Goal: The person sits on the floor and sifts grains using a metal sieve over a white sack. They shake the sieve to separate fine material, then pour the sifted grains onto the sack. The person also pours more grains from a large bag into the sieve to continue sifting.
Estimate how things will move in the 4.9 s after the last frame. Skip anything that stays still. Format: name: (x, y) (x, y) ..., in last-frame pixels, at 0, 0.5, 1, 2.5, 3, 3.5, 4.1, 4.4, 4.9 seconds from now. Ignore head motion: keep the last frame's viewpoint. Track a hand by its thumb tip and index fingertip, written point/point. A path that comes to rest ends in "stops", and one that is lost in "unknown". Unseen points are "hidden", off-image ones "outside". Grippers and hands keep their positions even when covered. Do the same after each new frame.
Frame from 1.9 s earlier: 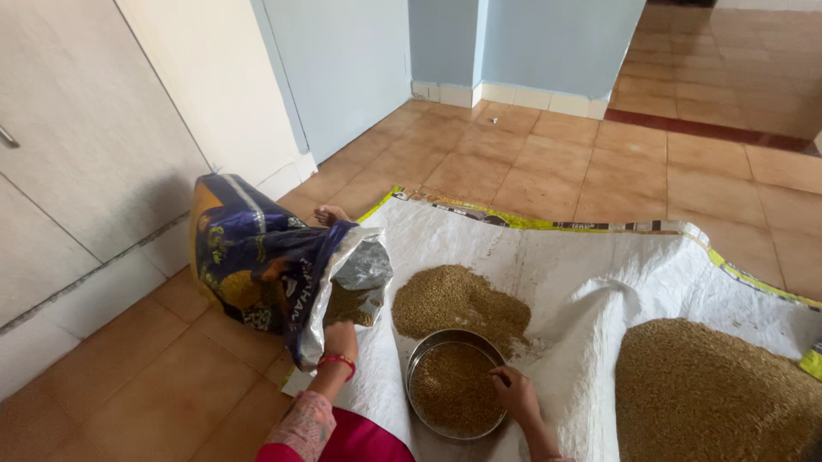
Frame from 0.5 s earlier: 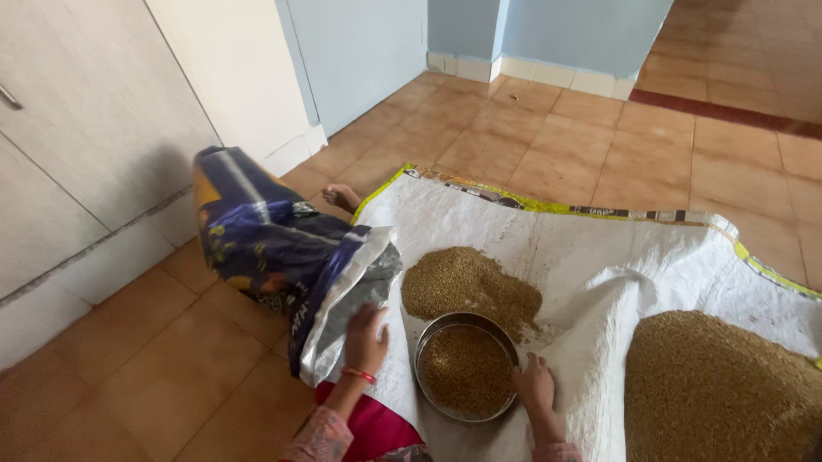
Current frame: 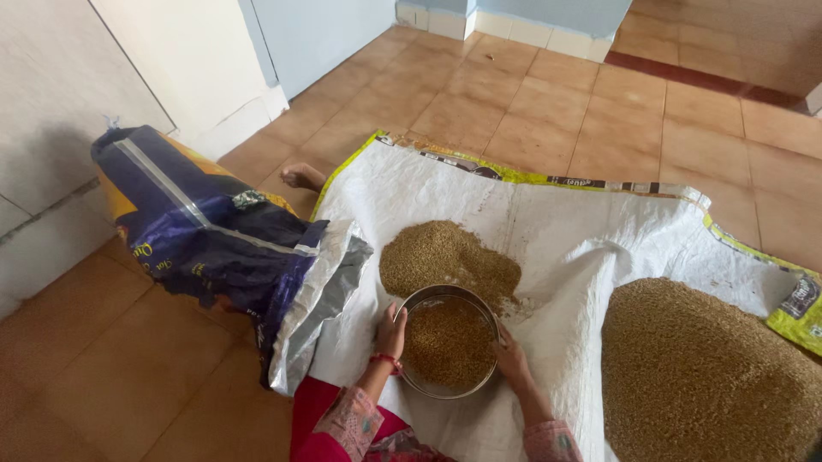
round metal sieve: (446, 341) (481, 314) (465, 326) (456, 331) (467, 313) (475, 316) (477, 310) (478, 308) (457, 330)
left hand: (407, 304)/(396, 296) (373, 310)/(383, 295) (386, 308)/(394, 301) stops
right hand: (494, 344)/(496, 319) (523, 325)/(516, 321) (516, 325)/(511, 322) (506, 328)/(504, 324) (512, 334)/(513, 331) (516, 330)/(508, 324) (517, 330)/(512, 326) (512, 329)/(511, 324) (507, 329)/(502, 327)

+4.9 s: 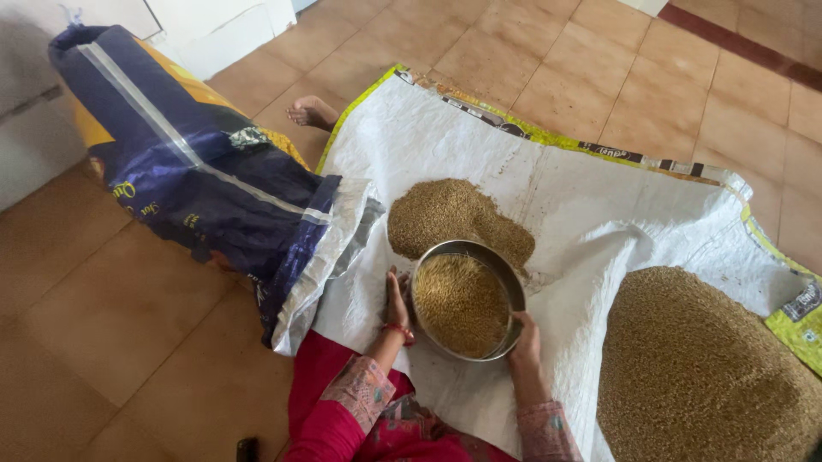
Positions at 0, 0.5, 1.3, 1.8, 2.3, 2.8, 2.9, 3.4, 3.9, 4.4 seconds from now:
round metal sieve: (466, 300) (475, 284) (491, 283) (474, 295) (466, 300) (489, 282) (467, 297) (493, 275) (458, 302) (462, 302)
left hand: (389, 271)/(393, 261) (386, 273)/(391, 265) (388, 272)/(390, 262) (386, 271)/(399, 263) (384, 276)/(390, 266) (386, 278)/(386, 269) (386, 279)/(386, 268) (384, 274)/(387, 264) (408, 274)/(410, 265) (413, 282)/(410, 267)

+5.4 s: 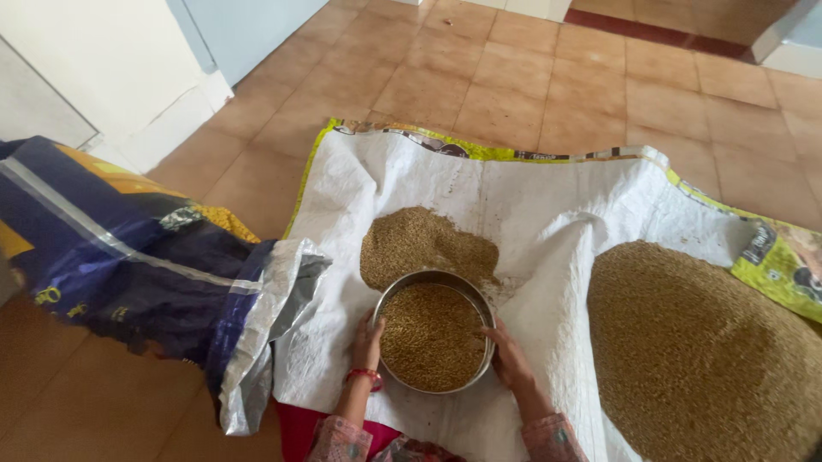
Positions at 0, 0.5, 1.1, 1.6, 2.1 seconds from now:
round metal sieve: (433, 331) (407, 299) (398, 281) stops
white sack sheet with yellow-green edging: (501, 272) (496, 291) (493, 287) (492, 293) (490, 294)
left hand: (382, 320)/(375, 309) (363, 315)/(350, 308) (355, 292)/(343, 285) stops
right hand: (485, 328)/(482, 309) (623, 426)/(646, 433) (681, 437)/(706, 439) (705, 439)/(711, 425) (700, 424)/(699, 410)

